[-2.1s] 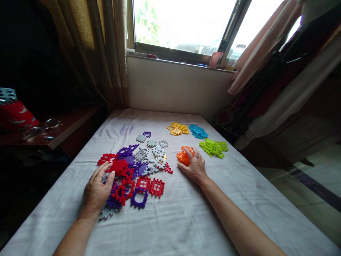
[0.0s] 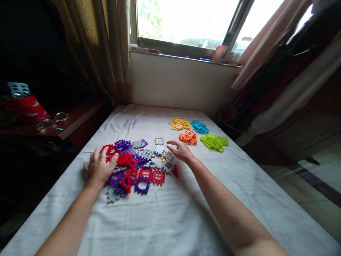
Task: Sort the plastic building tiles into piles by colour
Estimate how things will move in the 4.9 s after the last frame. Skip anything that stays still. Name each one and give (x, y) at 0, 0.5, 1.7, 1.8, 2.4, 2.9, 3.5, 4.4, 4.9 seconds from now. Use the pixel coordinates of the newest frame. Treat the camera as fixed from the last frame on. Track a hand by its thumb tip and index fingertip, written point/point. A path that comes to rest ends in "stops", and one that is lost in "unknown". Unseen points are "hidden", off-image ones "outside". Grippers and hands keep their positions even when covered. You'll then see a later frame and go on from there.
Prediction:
heap of red, purple and grey tiles: (136, 164) (141, 167) (141, 167) (141, 167) (138, 166) (144, 155) (144, 157) stops
yellow tile: (163, 159) (164, 159) (176, 129) (180, 123) hidden hidden hidden hidden hidden
purple tile with opening: hidden hidden hidden hidden hidden hidden hidden (166, 160) (192, 161)
solid purple tile: hidden hidden hidden hidden hidden hidden (134, 183) (125, 182) (142, 190)
left hand: (116, 153)/(109, 148) (101, 145)/(112, 144) (87, 153)/(96, 148) (89, 153)/(97, 147) (118, 154)/(119, 149) (143, 173)/(139, 156) (136, 175)/(133, 163) (127, 166)/(126, 165) (139, 172)/(141, 169)
right hand: (167, 148)/(164, 145) (173, 163)/(166, 158) (178, 130)/(178, 128) (180, 123)/(181, 121) (156, 201)/(152, 169) (161, 166)/(159, 160) (156, 172)/(154, 169) (166, 167)/(164, 164) (189, 160)/(190, 157)

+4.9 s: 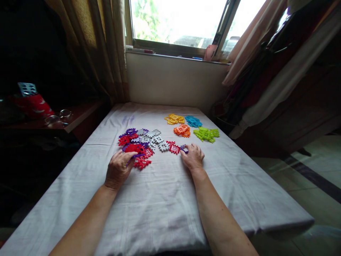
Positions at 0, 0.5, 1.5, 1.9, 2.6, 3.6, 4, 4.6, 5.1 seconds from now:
solid purple tile: (136, 157) (147, 161) (197, 152) stops
purple window tile: hidden hidden hidden hidden (126, 164) (126, 164) (126, 164) (180, 146) (186, 149)
left hand: (136, 158)/(138, 155) (145, 162)/(148, 156) (121, 153)/(120, 147) (122, 157)/(121, 156) (125, 162)/(124, 163) (129, 157)/(129, 157) (129, 155)/(130, 157) (131, 156)/(131, 152) (129, 159)/(129, 151)
right hand: (181, 149)/(182, 147) (149, 159)/(149, 157) (160, 150)/(165, 143) (154, 159)/(156, 149) (173, 153)/(174, 147) (144, 162)/(144, 155) (154, 156)/(155, 149) (182, 145)/(182, 143) (180, 147)/(179, 144)

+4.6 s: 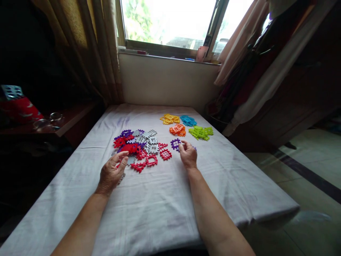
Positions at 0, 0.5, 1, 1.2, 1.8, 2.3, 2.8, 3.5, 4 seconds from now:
purple window tile: (176, 144) (181, 147) (185, 147) (185, 147) (185, 147) hidden hidden hidden hidden
purple lattice tile: hidden hidden hidden hidden (143, 149) (183, 145) stops
purple window tile: hidden hidden hidden hidden hidden hidden (135, 152) (152, 142) (195, 147)
bunch of red tiles: (131, 148) (131, 148) (125, 150) (120, 157) (114, 155) (118, 155) (115, 154) (111, 156) (114, 158)
left hand: (127, 157)/(127, 153) (125, 161)/(124, 152) (125, 160)/(121, 149) (126, 161)/(125, 153) (133, 163)/(133, 153) (136, 165)/(137, 156) (133, 163)/(132, 164) (128, 161)/(127, 163) (117, 155)/(117, 154)
right hand: (178, 144)/(178, 142) (176, 146)/(175, 143) (127, 161)/(127, 153) (131, 160)/(130, 160) (147, 152)/(146, 149) (187, 145)/(187, 146) (162, 148)/(160, 147) (155, 145)/(153, 143) (200, 146)/(199, 145)

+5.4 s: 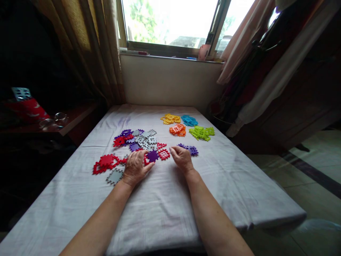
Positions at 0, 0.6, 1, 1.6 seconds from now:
solid purple tile: (152, 156) (194, 145) (191, 148) (191, 147)
left hand: (152, 162)/(148, 153) (143, 160)/(143, 156) (135, 158)/(133, 162) (141, 149)/(134, 148)
right hand: (172, 148)/(170, 149) (198, 144)/(197, 144) (197, 148)/(196, 147) (198, 148)/(197, 147)

